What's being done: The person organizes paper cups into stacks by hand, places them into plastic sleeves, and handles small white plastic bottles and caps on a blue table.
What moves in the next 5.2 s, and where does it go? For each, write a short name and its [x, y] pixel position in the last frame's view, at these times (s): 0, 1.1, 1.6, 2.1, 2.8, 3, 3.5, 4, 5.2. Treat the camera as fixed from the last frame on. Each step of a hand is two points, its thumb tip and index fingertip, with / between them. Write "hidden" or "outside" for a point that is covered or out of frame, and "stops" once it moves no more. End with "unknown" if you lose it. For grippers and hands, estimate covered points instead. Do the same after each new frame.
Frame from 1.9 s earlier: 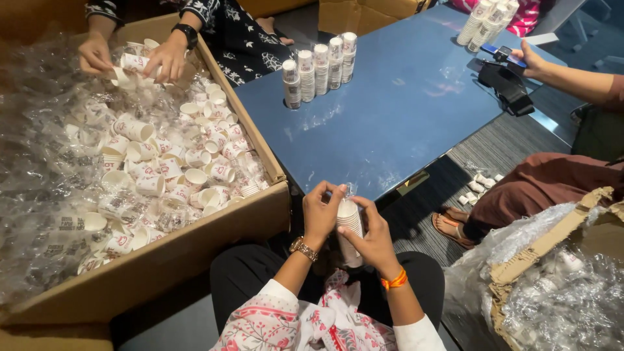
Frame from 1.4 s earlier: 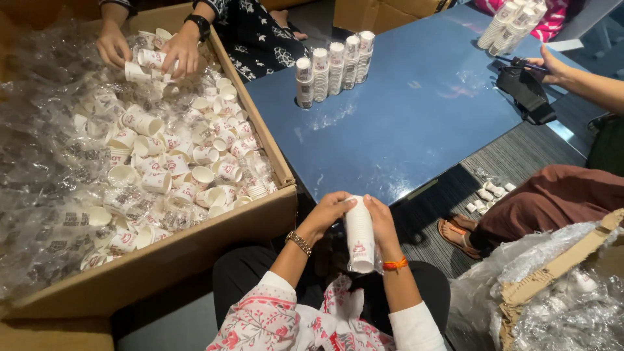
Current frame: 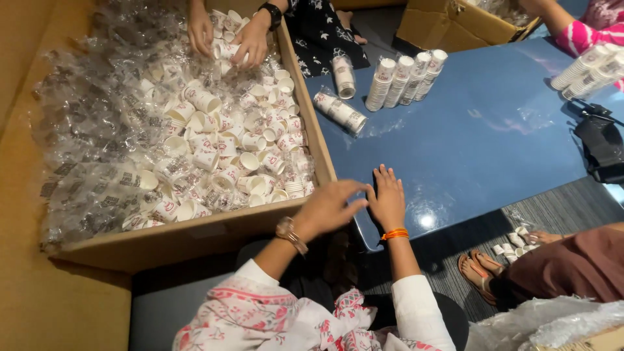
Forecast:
sleeved stack of paper cups: [340, 112] [349, 153] [375, 170] [374, 162] stops
unwrapped stack of paper cups: hidden hidden hidden hidden [321, 181] [366, 226] [364, 270] [335, 276] [365, 183]
left hand: [362, 201]/[362, 187] [233, 133]/[227, 118] [284, 154]/[276, 139] [273, 139]/[276, 129] [309, 184]/[310, 173] [357, 238]/[353, 233] [353, 279]/[352, 258] [336, 266]/[337, 241] [284, 155]/[283, 146]
right hand: [367, 185]/[376, 169] [359, 172]/[373, 153] [364, 186]/[388, 168] [367, 187]/[384, 167] [382, 217]/[386, 202] [366, 233]/[369, 212] [376, 268]/[384, 261] [337, 279]/[330, 262] [351, 186]/[368, 174]

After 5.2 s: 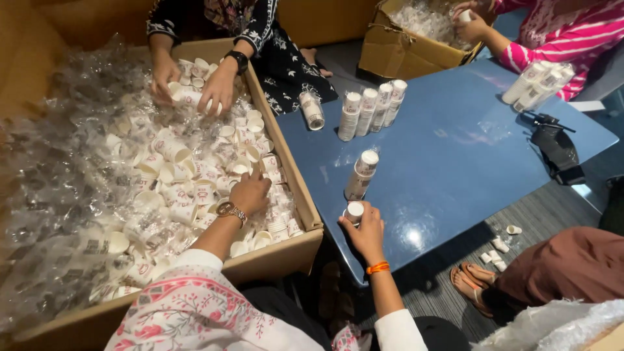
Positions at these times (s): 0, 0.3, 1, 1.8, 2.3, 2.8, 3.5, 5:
white paper cup: hidden hidden [255, 176] [352, 208] hidden hidden hidden hidden
left hand: [269, 194]/[266, 185] [276, 213]/[272, 191] [266, 176]/[248, 167] [354, 213]/[353, 195] [350, 222]/[351, 204] [320, 178]/[317, 168] [240, 187]/[237, 178] [281, 174]/[269, 158]

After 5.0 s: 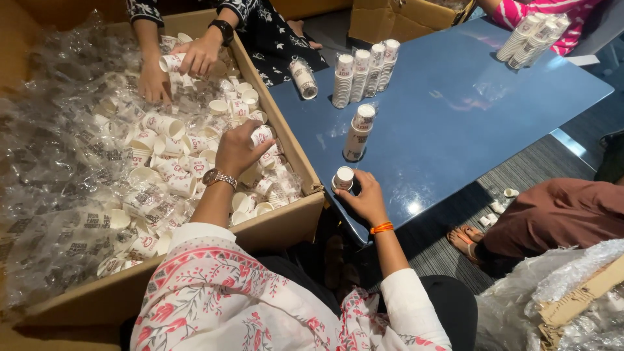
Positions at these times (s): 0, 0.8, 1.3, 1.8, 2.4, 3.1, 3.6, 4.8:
white paper cup: hidden hidden hidden hidden hidden hidden [280, 136] [340, 167]
left hand: [274, 141]/[259, 125] [270, 144]/[265, 127] [273, 132]/[261, 116] [351, 180]/[350, 166] [263, 161]/[264, 156] [272, 178]/[276, 166] [289, 145]/[280, 126] [350, 174]/[333, 154]

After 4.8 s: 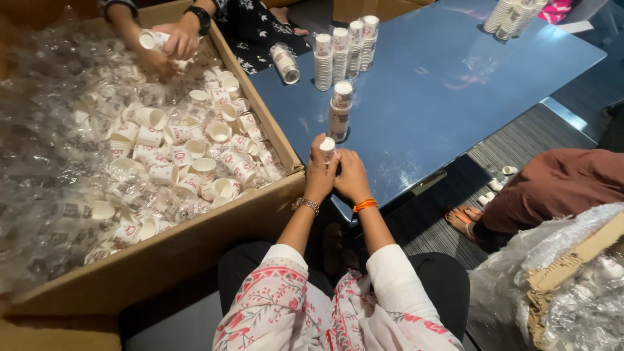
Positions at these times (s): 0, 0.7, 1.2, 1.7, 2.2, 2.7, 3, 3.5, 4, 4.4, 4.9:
unwrapped stack of paper cups: [329, 161] [345, 161] [343, 161] [339, 163] [339, 163] [339, 164] [337, 164] [345, 154] [348, 154] [344, 157] [343, 159]
white paper cup: hidden hidden hidden hidden hidden [228, 117] [307, 123] [344, 144] [347, 146] [343, 151] [343, 153]
left hand: [338, 155]/[320, 135] [334, 165]/[329, 149] [235, 161]/[237, 149] [246, 153]/[244, 143] [243, 155]/[241, 141] [234, 133]/[232, 118] [309, 117]/[308, 112] [343, 137]/[347, 144] [353, 140]/[348, 146] [350, 148]/[346, 153] [349, 152]/[340, 146]
right hand: [328, 166]/[332, 151] [333, 170]/[351, 154] [329, 172]/[348, 158] stops

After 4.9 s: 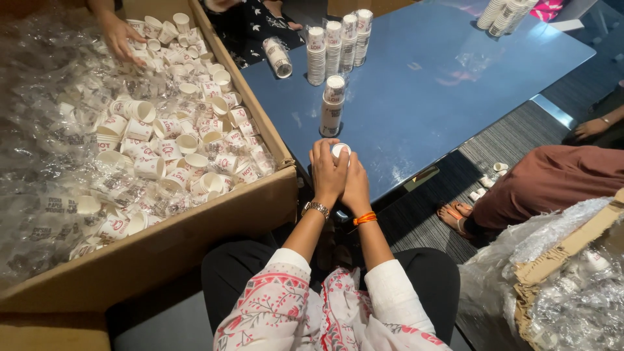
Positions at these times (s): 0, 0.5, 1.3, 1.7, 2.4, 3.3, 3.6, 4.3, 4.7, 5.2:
unwrapped stack of paper cups: [340, 157] [339, 165] [340, 163] [340, 161] [346, 161] [348, 169] [349, 167] [346, 160] [350, 158] [355, 156]
pair of white paper cups: hidden hidden [230, 118] [245, 94] [339, 137] [356, 138] [356, 140] [339, 154] [328, 141] [336, 129]
left hand: [346, 150]/[337, 144] [260, 93]/[247, 86] [235, 130]/[230, 115] [256, 100]/[237, 73] [348, 149]/[330, 137] [352, 152]/[350, 140] [353, 153]/[353, 147] [335, 137]/[338, 147] [338, 135]/[334, 138] [351, 126]/[344, 113]
right hand: [330, 164]/[343, 158] [324, 177]/[345, 165] [325, 174]/[345, 162] [325, 173]/[345, 161] [335, 172]/[354, 139] [352, 161]/[374, 137] [347, 161]/[374, 139] [336, 163]/[358, 136] [333, 164]/[356, 137] [340, 159]/[352, 143]

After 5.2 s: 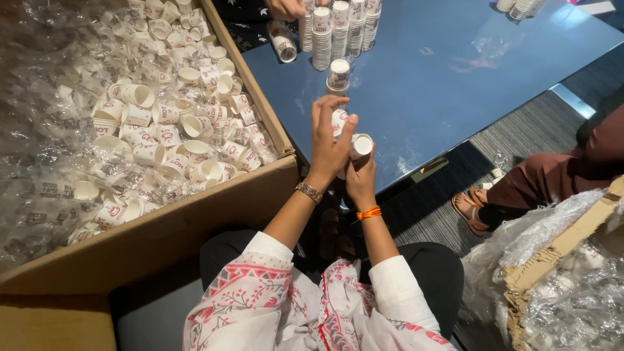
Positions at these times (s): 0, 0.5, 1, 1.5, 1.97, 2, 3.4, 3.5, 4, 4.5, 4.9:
unwrapped stack of paper cups: [360, 150] [350, 144] [354, 150] [353, 136] [358, 139] [358, 137] [356, 135] [350, 134] [351, 150] stops
large cardboard box of cups: [137, 137] [137, 137] [152, 129] [156, 129] [144, 134] [138, 133] [149, 128] [141, 129] [129, 137] [124, 133] [118, 137]
left hand: [356, 120]/[348, 105] [349, 159]/[344, 129] [249, 199]/[213, 206] [252, 212]/[214, 214] [258, 210]/[220, 208] [260, 209]/[221, 208] [243, 190]/[218, 193] [228, 190]/[202, 196] [221, 195]/[201, 198] [210, 188]/[196, 194] [199, 190]/[195, 197]
right hand: [344, 153]/[358, 137] [345, 156]/[355, 141] [342, 160]/[361, 143] [339, 148]/[359, 134] [344, 153]/[368, 133] [345, 151]/[370, 132] [344, 146]/[367, 127] [342, 147]/[364, 129] [341, 162]/[363, 146] [340, 167]/[366, 147] [338, 167]/[361, 145]

